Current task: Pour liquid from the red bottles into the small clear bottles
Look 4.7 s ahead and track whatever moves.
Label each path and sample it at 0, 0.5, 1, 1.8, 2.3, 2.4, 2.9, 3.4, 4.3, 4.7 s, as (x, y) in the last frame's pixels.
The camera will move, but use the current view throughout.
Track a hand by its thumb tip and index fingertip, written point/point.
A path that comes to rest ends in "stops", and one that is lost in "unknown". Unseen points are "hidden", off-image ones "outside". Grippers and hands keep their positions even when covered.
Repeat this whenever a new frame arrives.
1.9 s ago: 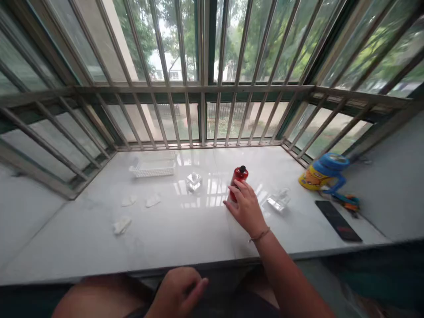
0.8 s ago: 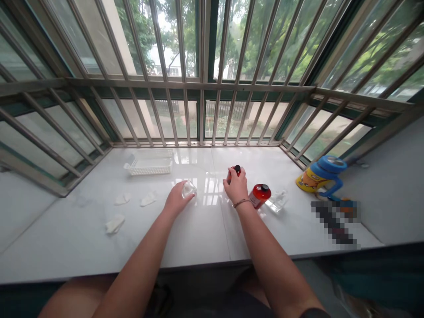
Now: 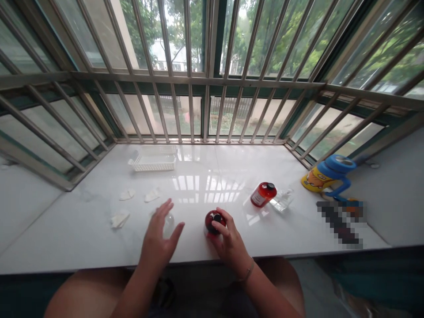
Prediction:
left hand: (180, 222)/(174, 205) (213, 225)/(219, 215) (219, 230)/(218, 212) (213, 227)/(215, 217) (213, 226)/(212, 215) (214, 227)/(215, 212) (216, 228)/(215, 213) (213, 226)/(215, 216) (217, 227)/(214, 210) (216, 224)/(213, 218)
right hand: (214, 233)/(214, 222) (211, 233)/(221, 211) (212, 234)/(218, 215) stops

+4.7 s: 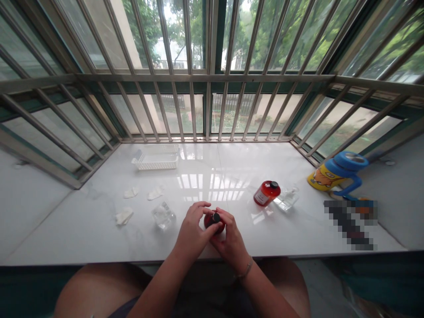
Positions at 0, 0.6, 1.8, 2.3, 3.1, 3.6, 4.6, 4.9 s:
red bottle with label: (215, 223) (214, 222) (214, 217) (215, 200) stops
small clear square bottle: (164, 216) (164, 216) (162, 216) (184, 221) (198, 231) stops
black bottle cap: (216, 217) (196, 218) (146, 229) stops
white spray top with tube: (159, 213) (159, 213) (158, 213) (181, 218) (196, 224) stops
left hand: (216, 223)/(213, 216) (197, 224)/(194, 216) (162, 218)/(151, 203) (185, 220)/(187, 210) (206, 231)/(193, 223) (205, 232)/(193, 218) (205, 232)/(197, 219) (169, 206)/(167, 195)
right hand: (211, 232)/(218, 214) (209, 234)/(217, 214) (210, 226)/(217, 208) (212, 207)/(219, 187) (202, 239)/(202, 223) (202, 240)/(202, 224) (201, 244)/(200, 224) (200, 246)/(198, 226)

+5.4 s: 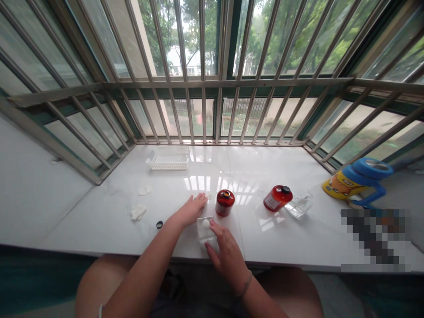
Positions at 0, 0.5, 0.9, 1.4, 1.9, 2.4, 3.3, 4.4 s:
small white tissue piece: (202, 199) (199, 181) (200, 185) (158, 193) stops
left hand: (199, 207)/(206, 200) (199, 189)/(205, 181) (198, 192)/(206, 186) (170, 191)/(167, 190) (201, 231)/(209, 221) (205, 230)/(205, 223) (205, 227)/(203, 218) (203, 225)/(202, 217)

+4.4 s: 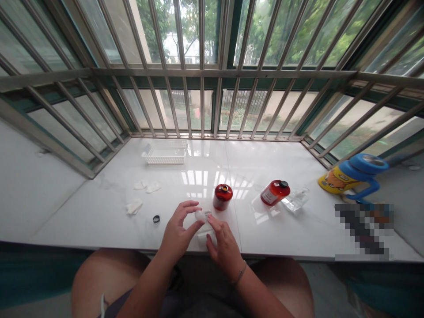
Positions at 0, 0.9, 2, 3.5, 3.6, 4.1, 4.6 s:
white spray top with tube: (199, 216) (200, 216) (193, 216) (187, 218) (189, 219) (177, 216) (149, 190)
left hand: (201, 219)/(200, 211) (202, 220)/(202, 210) (196, 219)/(193, 212) (190, 221)/(188, 215) (192, 222)/(190, 216) (180, 218)/(178, 211) (150, 194)/(154, 187)

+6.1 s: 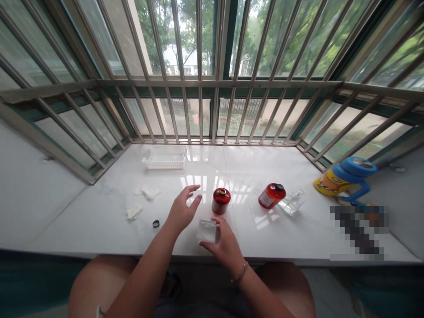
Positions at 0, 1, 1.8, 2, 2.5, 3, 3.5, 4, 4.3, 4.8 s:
red bottle with label: (221, 201) (210, 217) (204, 226) (206, 233) (203, 226) (200, 231) (205, 233) (207, 230) stops
small clear square bottle: (208, 231) (248, 231) (240, 231) (240, 232) (240, 232) (238, 233) stops
left hand: (200, 195)/(199, 187) (222, 230)/(216, 208) (211, 236)/(203, 211) (210, 245)/(207, 213) (203, 240)/(205, 210) (214, 248)/(200, 217) (214, 250)/(205, 219) (210, 245)/(201, 210) (211, 245)/(205, 222) (210, 242)/(208, 229)
right hand: (203, 242)/(211, 219) (242, 240)/(253, 223) (232, 241)/(242, 221) (233, 242)/(243, 221) (233, 242)/(243, 222) stops

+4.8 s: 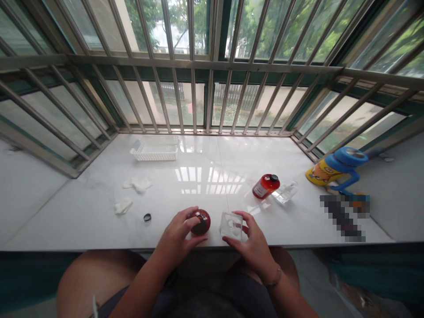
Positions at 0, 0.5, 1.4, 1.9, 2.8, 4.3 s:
red bottle with label: (200, 222) (199, 221) (199, 221) (201, 225) (204, 229) (206, 228)
left hand: (203, 235)/(201, 222) (204, 241)/(189, 205) (205, 240)/(196, 202) (207, 246)/(204, 211) (210, 248)/(206, 216) (217, 246)/(206, 214)
right hand: (226, 237)/(234, 214) (226, 237)/(234, 214) (227, 237)/(236, 214) (229, 237)/(236, 213) (229, 238)/(228, 214) (237, 233)/(220, 207)

